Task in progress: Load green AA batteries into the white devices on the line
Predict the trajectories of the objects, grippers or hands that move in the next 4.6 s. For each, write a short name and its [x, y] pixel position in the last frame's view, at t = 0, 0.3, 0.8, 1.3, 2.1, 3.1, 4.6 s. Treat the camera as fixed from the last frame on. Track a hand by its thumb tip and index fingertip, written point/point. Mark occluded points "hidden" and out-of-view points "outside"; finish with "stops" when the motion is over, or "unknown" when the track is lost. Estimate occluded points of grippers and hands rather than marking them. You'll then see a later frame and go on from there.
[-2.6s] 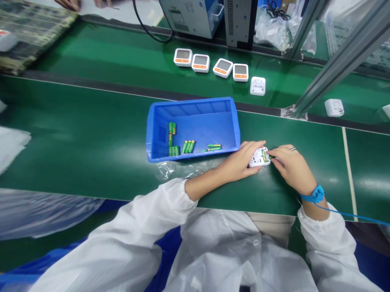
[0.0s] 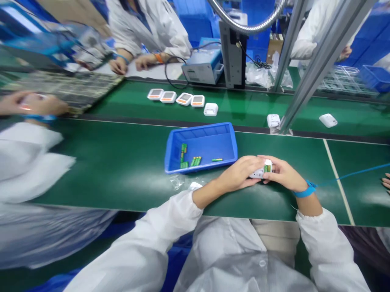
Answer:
white device with orange-trimmed display: [261, 169] [266, 166] [342, 155] [349, 156] [349, 156] hidden hidden
white square device: hidden hidden [270, 170] [270, 170] [270, 170] [270, 170] [259, 163]
white square device: [211, 109] [211, 109] [226, 108] [235, 107] [264, 130] [241, 182] [255, 184]
white square device: [274, 121] [274, 121] [274, 121] [274, 121] hidden [278, 179] [256, 154]
white square device: [328, 120] [328, 120] [328, 120] [328, 120] [324, 127] [295, 185] [246, 154]
left hand: [259, 180]/[267, 163] [260, 174]/[270, 151] unknown
right hand: [261, 176]/[256, 159] [269, 169]/[262, 155] [341, 161]/[341, 151] [316, 138]/[320, 128] [300, 132]/[306, 125] [272, 181]/[274, 166] [262, 152]/[257, 142]

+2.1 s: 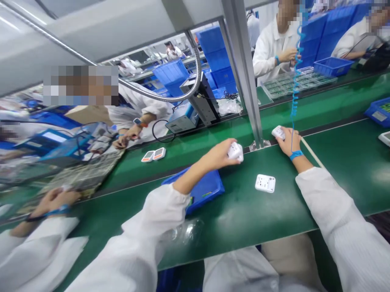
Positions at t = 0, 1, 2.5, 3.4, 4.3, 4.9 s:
white square device: [265, 183] [265, 183] [249, 181] [257, 190] [258, 197] [258, 197]
white square device: [235, 152] [229, 210] [245, 205] [261, 211] [260, 217] [260, 217]
white square device: hidden [256, 193] [239, 174] [243, 180] hidden hidden
white square device: [278, 132] [237, 205] [208, 185] [217, 183] hidden hidden
left hand: [239, 164]/[237, 143] [240, 211]/[231, 193] [257, 203]/[244, 190] [272, 219]/[262, 202] unknown
right hand: [277, 137]/[281, 128] [262, 197]/[260, 181] [246, 171]/[240, 162] [244, 175]/[237, 165] [187, 198]/[183, 199] [193, 200]/[192, 199]

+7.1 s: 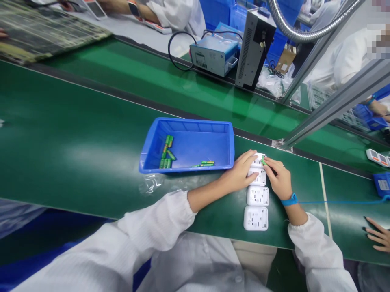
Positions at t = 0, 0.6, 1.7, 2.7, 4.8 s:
right hand: [265, 166]/[260, 162] [270, 161]/[268, 159] [264, 166]/[262, 157] [265, 166]/[265, 159] [170, 151]/[149, 146]

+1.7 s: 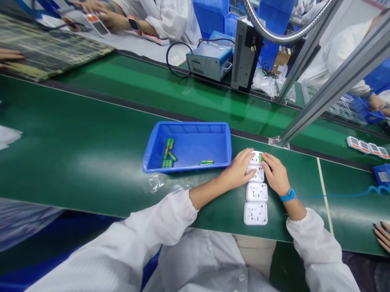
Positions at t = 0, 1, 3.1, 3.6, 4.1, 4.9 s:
pair of green AA batteries: hidden hidden hidden [175, 145] [186, 149] [269, 168]
right hand: [262, 163]/[259, 155] [262, 162]/[262, 156] [170, 152]/[151, 148] [178, 146]/[174, 145] [189, 151]/[184, 151] [266, 170]/[267, 166]

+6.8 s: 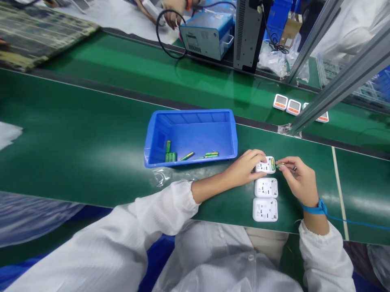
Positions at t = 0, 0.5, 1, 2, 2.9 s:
white square device: [265, 165] [265, 165] [265, 165] [269, 165] [289, 156]
left hand: [266, 174]/[267, 164] [265, 174]/[267, 165] [266, 175]/[267, 164] [265, 172]/[272, 164] [270, 202]/[274, 192]
right hand: [281, 166]/[280, 164] [273, 170]/[269, 168] [275, 169]/[269, 169] [272, 170]/[271, 160] [292, 164]/[294, 156]

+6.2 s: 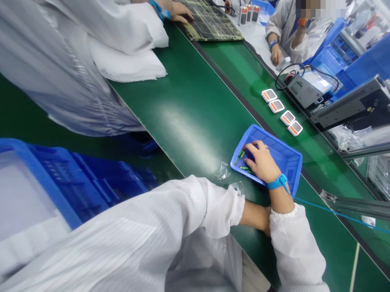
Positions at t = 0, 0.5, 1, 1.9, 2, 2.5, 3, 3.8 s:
pair of green AA batteries: [243, 153] [249, 155] [307, 181] [310, 219] [308, 217] [305, 215] [304, 215] [303, 218]
right hand: [247, 158]/[241, 150] [250, 157]/[246, 156] [298, 174]/[294, 169] [312, 223]/[308, 213] [311, 224]/[306, 214] [307, 223]/[300, 218] [305, 221]/[297, 215] [305, 219]/[302, 215]

